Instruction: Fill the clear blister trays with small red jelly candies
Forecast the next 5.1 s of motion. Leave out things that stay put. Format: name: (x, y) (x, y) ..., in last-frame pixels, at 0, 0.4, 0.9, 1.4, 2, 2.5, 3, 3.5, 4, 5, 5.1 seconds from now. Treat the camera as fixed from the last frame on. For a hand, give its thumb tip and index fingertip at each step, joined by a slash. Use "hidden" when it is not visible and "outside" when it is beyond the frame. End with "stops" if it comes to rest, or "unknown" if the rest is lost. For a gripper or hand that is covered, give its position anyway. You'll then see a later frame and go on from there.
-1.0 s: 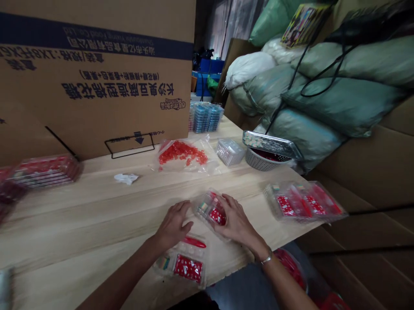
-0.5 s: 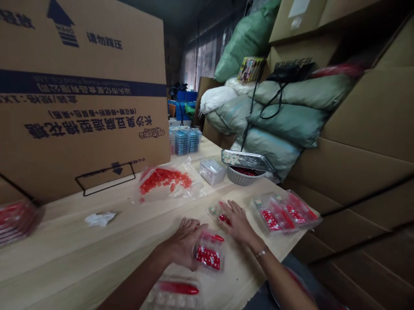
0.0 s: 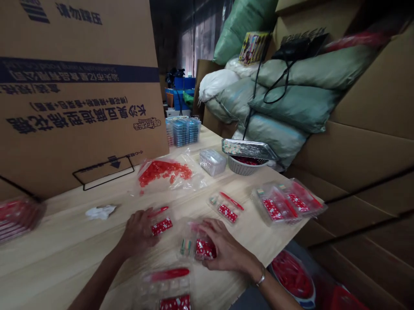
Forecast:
filled blister pack with red sachet: (167, 292) (167, 292) outside (163, 298) (172, 279) stops
filled blister pack with red sachet: (158, 222) (169, 225) (164, 231) stops
filled blister pack with red sachet: (196, 245) (206, 251) stops
filled blister pack with red sachet: (201, 241) (256, 261) (240, 239) stops
left hand: (155, 234)/(158, 211) (163, 242)/(166, 215) (158, 302)/(155, 258) outside outside outside outside outside (25, 294)/(26, 296) outside outside
right hand: (205, 270)/(193, 226) (257, 275)/(248, 238) (233, 258)/(225, 235) unknown

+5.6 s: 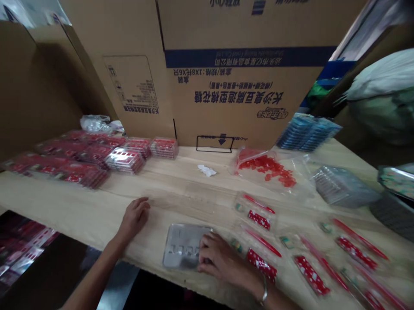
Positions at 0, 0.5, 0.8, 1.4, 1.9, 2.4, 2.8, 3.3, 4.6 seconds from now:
stack of empty clear blister trays: (189, 246) (189, 251) (186, 251) (193, 255) (196, 256) (196, 270) (194, 272) (192, 261) (191, 252)
clear blister tray: hidden hidden (190, 247) (198, 215) (210, 207) stops
clear blister tray: hidden hidden hidden hidden hidden hidden (190, 248) (155, 223) (124, 216)
left hand: (145, 209)/(149, 208) (187, 279)/(185, 248) (174, 267)/(163, 227) (184, 285)/(183, 252) (185, 280)/(185, 253) (189, 278)/(186, 253) (194, 292)/(193, 252) (144, 231)/(151, 227) (106, 226)/(108, 226)
right hand: (197, 272)/(201, 267) (201, 271)/(200, 269) (214, 261)/(210, 267) (212, 227)/(211, 232) (201, 283)/(206, 277) (199, 286)/(204, 283) (203, 279)/(202, 279) (199, 276)/(203, 271) (203, 277)/(193, 260)

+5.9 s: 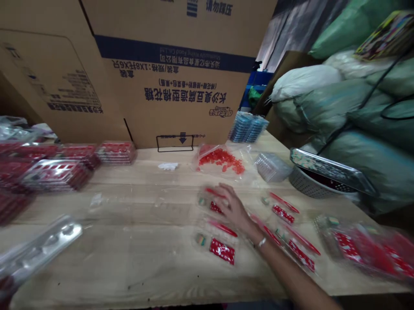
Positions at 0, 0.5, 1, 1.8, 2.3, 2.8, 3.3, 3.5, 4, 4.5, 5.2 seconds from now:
handful of red jelly candies: hidden hidden hidden (217, 162) (187, 172) stops
small red jelly candy: hidden hidden hidden hidden hidden (180, 170) (180, 166) (177, 170) (177, 193) (176, 204) (177, 203)
right hand: (216, 199)/(213, 189) (213, 162)/(221, 156) (213, 160)/(217, 154) (212, 163)/(214, 164) (187, 181)/(185, 175) (193, 171)/(188, 171) (180, 171)/(177, 169) (178, 170)/(176, 170) (179, 194)/(178, 193) (182, 209)/(177, 207) (177, 208)/(177, 207)

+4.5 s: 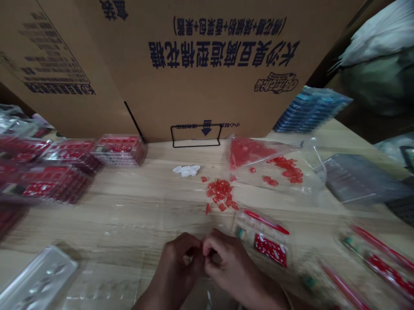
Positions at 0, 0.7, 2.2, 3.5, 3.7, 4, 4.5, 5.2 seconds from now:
small red jelly candy: (202, 249) (204, 250) hidden hidden outside (224, 307) (226, 255) (227, 253)
left hand: (200, 255)/(209, 258) (206, 257)/(203, 254) (206, 227)/(207, 224) outside outside outside (207, 265)/(215, 264) (202, 221)/(207, 225)
right hand: (212, 258)/(205, 258) (204, 259)/(205, 257) (220, 222)/(215, 220) outside outside outside (229, 260)/(228, 267) (228, 232)/(221, 233)

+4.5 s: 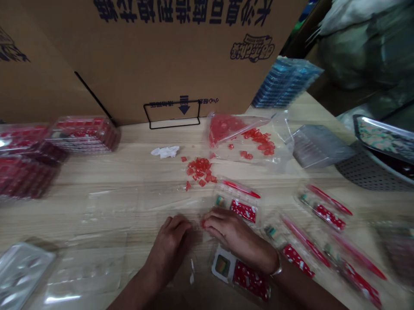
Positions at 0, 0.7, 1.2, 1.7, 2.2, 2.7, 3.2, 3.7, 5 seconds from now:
small red jelly candy: (203, 224) (196, 219) stops
small red jelly candy: (188, 186) (185, 193) (180, 196) (185, 219) (179, 231) (181, 188) stops
small red jelly candy: hidden hidden hidden hidden hidden hidden hidden (191, 201) (188, 224)
left hand: (186, 235)/(194, 233) (180, 198)/(185, 202) (179, 202)/(180, 201) (188, 222)/(183, 219) (188, 224)/(180, 226) (173, 206)/(176, 208) (172, 207)/(175, 209) (175, 210)/(180, 203) (179, 230)/(181, 240)
right hand: (205, 227)/(205, 233) (204, 205)/(197, 206) (187, 196)/(185, 197) (190, 220)/(192, 217) (185, 228)/(184, 227) (183, 189)/(184, 191) (192, 184)/(191, 188) (193, 202)/(190, 204) (190, 228)/(191, 230)

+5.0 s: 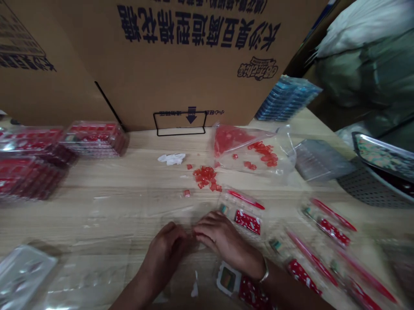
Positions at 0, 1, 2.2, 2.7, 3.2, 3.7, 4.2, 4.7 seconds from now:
small red jelly candy: (187, 193) (187, 193) (180, 184) (185, 189) (183, 190) (181, 191) (167, 198) (174, 208)
small red jelly candy: (193, 232) (188, 224) (195, 228) stops
left hand: (185, 239)/(187, 249) (188, 228)/(185, 226) (176, 186)/(177, 191) (180, 195)/(183, 196) (187, 201)/(181, 198) (181, 221)/(175, 222) (168, 204)/(167, 198) (174, 209)/(174, 209)
right hand: (196, 237)/(197, 240) (191, 221)/(189, 226) (191, 170)/(186, 171) (186, 180)/(186, 178) (179, 198)/(181, 193) (175, 225)/(177, 219) (168, 201)/(167, 201) (176, 209)/(172, 210)

